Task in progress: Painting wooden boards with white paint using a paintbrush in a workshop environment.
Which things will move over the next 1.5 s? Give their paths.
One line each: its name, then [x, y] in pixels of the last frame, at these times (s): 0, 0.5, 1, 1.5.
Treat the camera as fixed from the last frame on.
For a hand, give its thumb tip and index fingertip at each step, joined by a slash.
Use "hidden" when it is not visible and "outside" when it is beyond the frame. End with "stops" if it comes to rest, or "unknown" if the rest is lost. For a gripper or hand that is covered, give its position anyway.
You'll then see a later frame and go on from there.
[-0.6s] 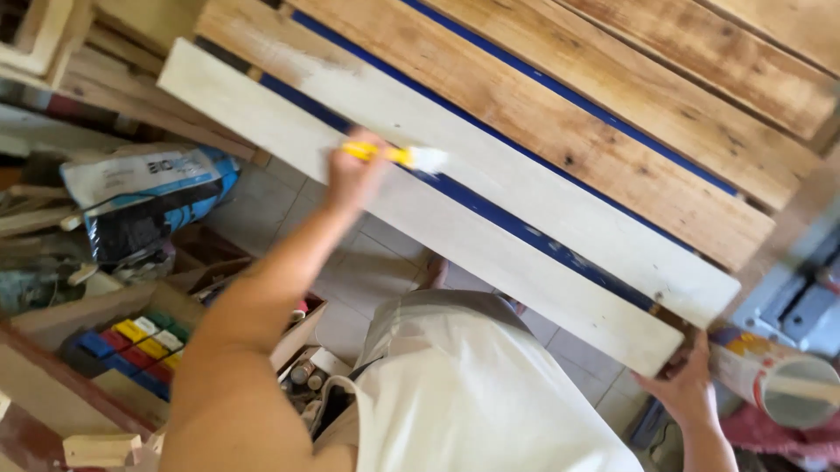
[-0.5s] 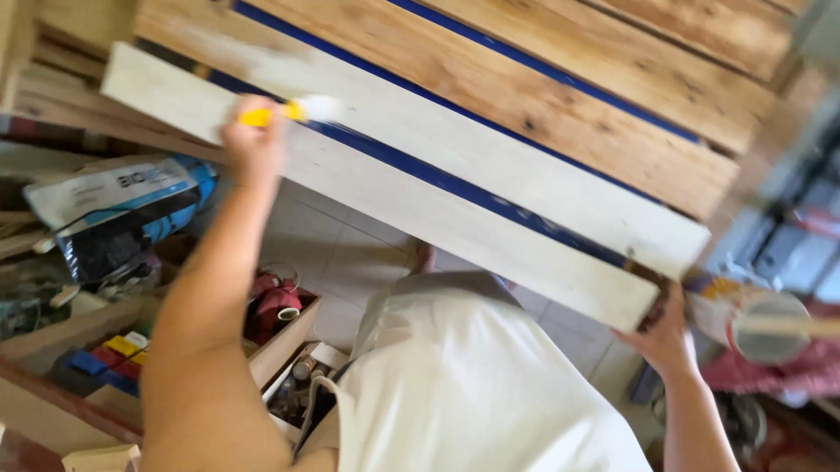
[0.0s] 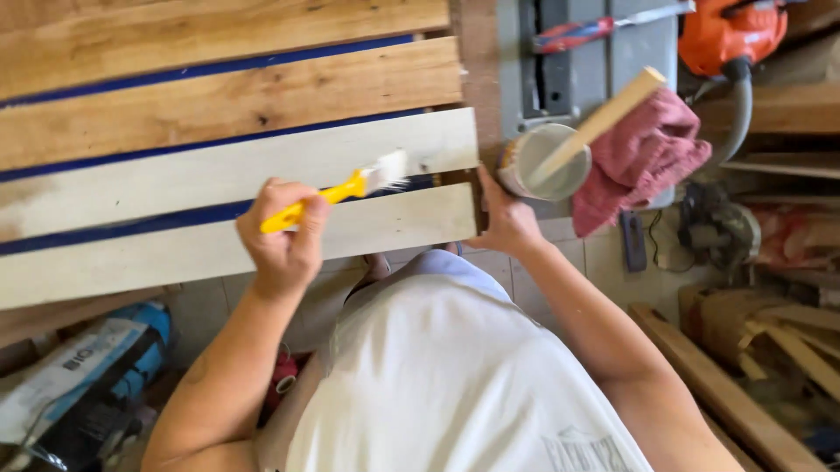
yellow-handled paintbrush: [341, 191] [550, 157] [511, 145] [423, 154]
left hand: [325, 197]/[319, 197] [559, 160]/[553, 157] [502, 127]/[496, 132] [379, 144]/[381, 147]
right hand: [466, 244]/[483, 165] [459, 241]/[476, 211] [462, 242]/[466, 174] [467, 243]/[468, 172]

